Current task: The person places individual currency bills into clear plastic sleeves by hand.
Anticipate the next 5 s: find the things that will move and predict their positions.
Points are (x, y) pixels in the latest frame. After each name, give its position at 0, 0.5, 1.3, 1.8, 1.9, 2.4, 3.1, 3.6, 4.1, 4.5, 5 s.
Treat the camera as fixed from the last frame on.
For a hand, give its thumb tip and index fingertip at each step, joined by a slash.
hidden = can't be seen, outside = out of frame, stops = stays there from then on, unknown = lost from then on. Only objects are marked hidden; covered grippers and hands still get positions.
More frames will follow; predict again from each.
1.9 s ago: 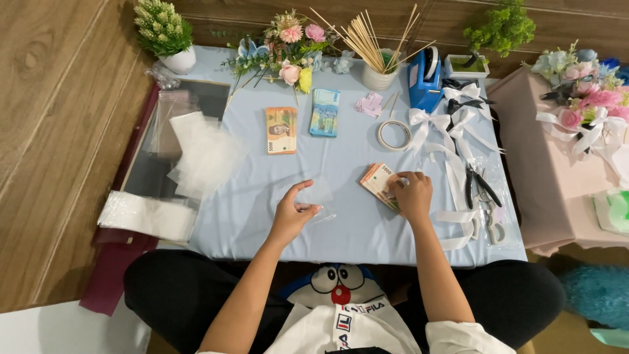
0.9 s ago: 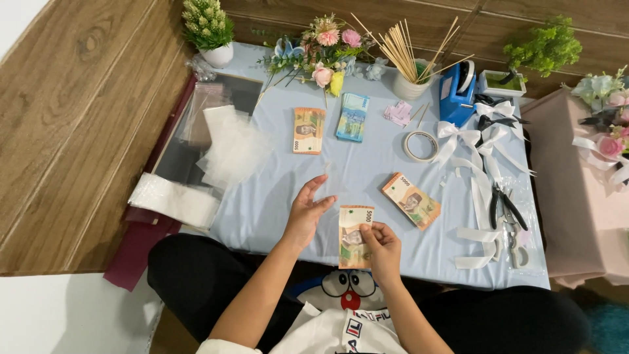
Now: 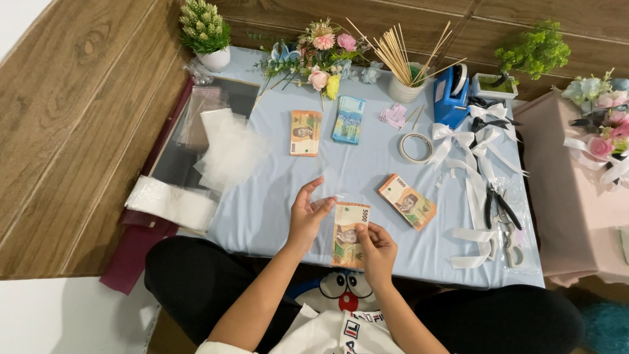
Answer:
orange 5000 banknote: (350, 235) (346, 236) (351, 239) (350, 232) (350, 230) (350, 226) (347, 225) (346, 221) (347, 215) stops
clear plastic sleeve: (327, 190) (334, 193) (339, 200) (342, 204) (342, 203) (342, 199) (340, 206) stops
left hand: (333, 201)/(320, 180) (338, 205)/(327, 184) (344, 214)/(335, 188) (348, 220)/(341, 193) (348, 220)/(341, 194) (334, 204)/(306, 189) (347, 209)/(343, 210) (347, 206)/(342, 210) (349, 209)/(345, 209) (350, 209)/(345, 209) (348, 204)/(343, 206)
right hand: (358, 225)/(359, 222) (353, 226)/(355, 223) (353, 228)/(355, 223) (355, 225)/(356, 215) (358, 224)/(359, 215) (353, 223)/(356, 216) (348, 221)/(352, 213) (352, 222)/(357, 217) (355, 219)/(361, 213) (343, 223)/(353, 216) (339, 224)/(351, 217)

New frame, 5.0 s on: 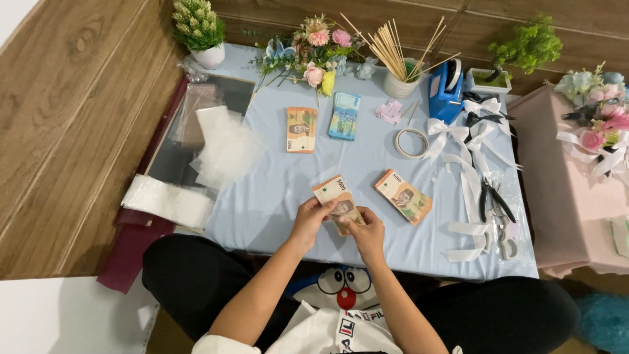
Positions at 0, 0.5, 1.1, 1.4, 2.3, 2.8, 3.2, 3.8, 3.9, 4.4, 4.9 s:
clear plastic sleeve: (338, 201) (342, 202) (342, 211) (343, 209) (349, 209) (350, 206) (347, 205) (349, 203) (351, 203) (348, 210) (349, 211)
left hand: (343, 198)/(338, 201) (346, 197)/(340, 201) (332, 213)/(314, 198) (341, 227)/(341, 209) (348, 220)/(350, 218) (355, 224)/(359, 219) (358, 225)/(362, 223) (366, 239)/(370, 232) (367, 236)/(369, 227) (331, 202)/(330, 195) (332, 205)/(331, 198)
right hand: (335, 219)/(347, 211) (341, 212)/(350, 208) (343, 215)/(347, 225) (343, 215)/(348, 225) (355, 224)/(357, 223) (358, 221)/(356, 223) (359, 218)/(359, 218) (360, 222)/(358, 221) (362, 219)/(359, 224) (364, 226)/(365, 227) (359, 222)/(364, 227)

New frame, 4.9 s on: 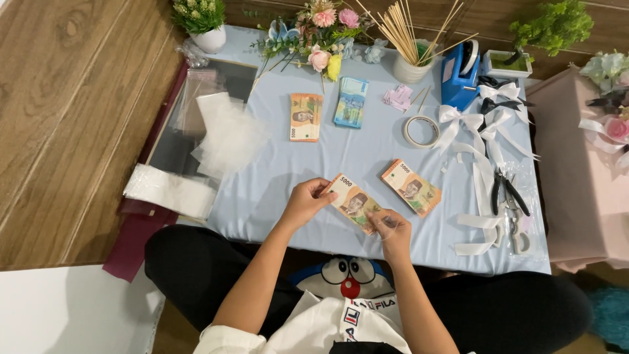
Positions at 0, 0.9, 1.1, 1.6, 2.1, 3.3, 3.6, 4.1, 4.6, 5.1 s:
orange 5000 banknote: (355, 204) (331, 153) (349, 191) (348, 198) (345, 199) (344, 198) (345, 200) (344, 204) (347, 197) (341, 197)
clear plastic sleeve: (355, 204) (331, 153) (349, 189) (348, 196) (345, 197) (344, 196) (345, 198) (344, 202) (347, 196) (341, 195)
left hand: (337, 197)/(336, 190) (314, 179)/(318, 179) (343, 211)/(343, 216) (339, 218)/(333, 229) (334, 232)/(334, 240) (343, 211)/(346, 211) (338, 191)/(340, 190) (335, 183)/(332, 176) (328, 177)/(325, 175) (350, 205)/(343, 192)
right hand: (365, 214)/(370, 220) (403, 205)/(397, 202) (368, 217)/(371, 202) (360, 227)/(345, 221) (365, 190)/(352, 182) (353, 217)/(349, 213) (351, 216)/(351, 214) (350, 222)/(350, 218) (354, 219)/(356, 206) (346, 200)/(347, 185)

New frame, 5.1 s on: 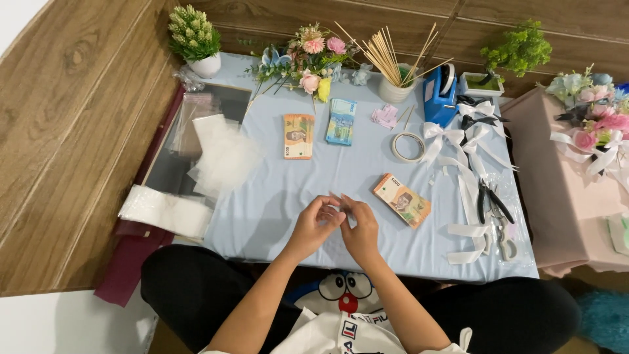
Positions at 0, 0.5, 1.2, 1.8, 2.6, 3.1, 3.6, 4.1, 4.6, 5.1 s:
orange 5000 banknote: (336, 209) (344, 227) (341, 223) (340, 229) (306, 181) (300, 135) stops
clear plastic sleeve: (336, 207) (344, 226) (341, 223) (340, 229) (306, 181) (300, 135) stops
clear plastic sleeve: hidden hidden hidden hidden hidden hidden hidden (227, 156) (229, 149) (345, 198)
left hand: (345, 216)/(338, 205) (333, 210)/(329, 201) (332, 216)/(332, 211) (334, 215)/(332, 216) (296, 169)/(300, 169) (286, 126)/(290, 124) (253, 144)/(247, 139) (239, 164)/(212, 160) (221, 155)/(219, 155) (322, 207)/(320, 204)
right hand: (341, 212)/(342, 198) (346, 224)/(370, 192) (354, 216)/(355, 210) (355, 223)/(354, 221) (412, 212)/(411, 212) (408, 215)/(408, 215) (406, 212)/(406, 212) (404, 212)/(405, 213) (406, 211)/(405, 213) (393, 212)/(386, 203)

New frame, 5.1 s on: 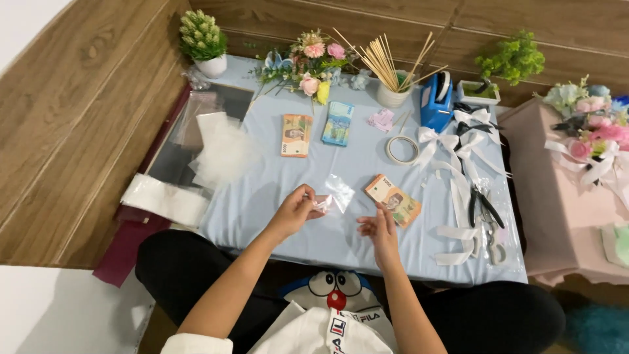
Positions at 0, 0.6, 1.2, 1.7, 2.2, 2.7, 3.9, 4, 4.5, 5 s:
orange 5000 banknote: (393, 201) (393, 201) (393, 201) (393, 201) (393, 201) (393, 201) (391, 197) (389, 195) (391, 200) (327, 229)
clear plastic sleeve: (335, 195) (341, 205) (332, 225) (340, 219) (333, 221) (321, 201) (316, 203) (316, 202) (304, 194) (305, 192)
left hand: (312, 203)/(311, 199) (331, 215)/(334, 208) (331, 216)/(333, 218) (325, 213)/(328, 215) (323, 225)/(318, 222) (309, 198)/(306, 182) (316, 204)/(312, 181) (317, 204)/(313, 181) (312, 197)/(307, 178) (308, 190)/(301, 177)
right hand: (381, 211)/(376, 203) (351, 216)/(348, 204) (338, 216)/(336, 215) (359, 201)/(361, 201) (370, 205)/(367, 208) (361, 178)/(362, 180) (393, 199)/(399, 188) (394, 198)/(400, 189) (400, 190)/(402, 189) (338, 219)/(338, 217)

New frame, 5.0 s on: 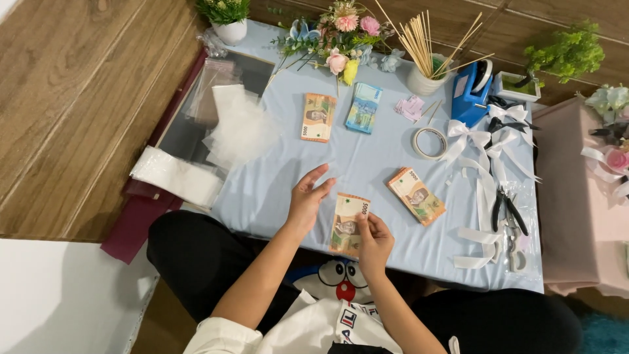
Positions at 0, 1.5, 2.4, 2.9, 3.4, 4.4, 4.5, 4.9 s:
orange 5000 banknote: (349, 223) (350, 225) (353, 229) (355, 229) (357, 225) (357, 211) stops
clear plastic sleeve: (327, 182) (338, 188) (345, 194) (347, 196) stops
left hand: (332, 181)/(324, 165) (342, 187)/(339, 178) (354, 201)/(353, 189) (356, 204)/(355, 189) (356, 205)/(354, 185) (356, 204)/(336, 172) (351, 202)/(319, 170) (349, 198)/(323, 183)

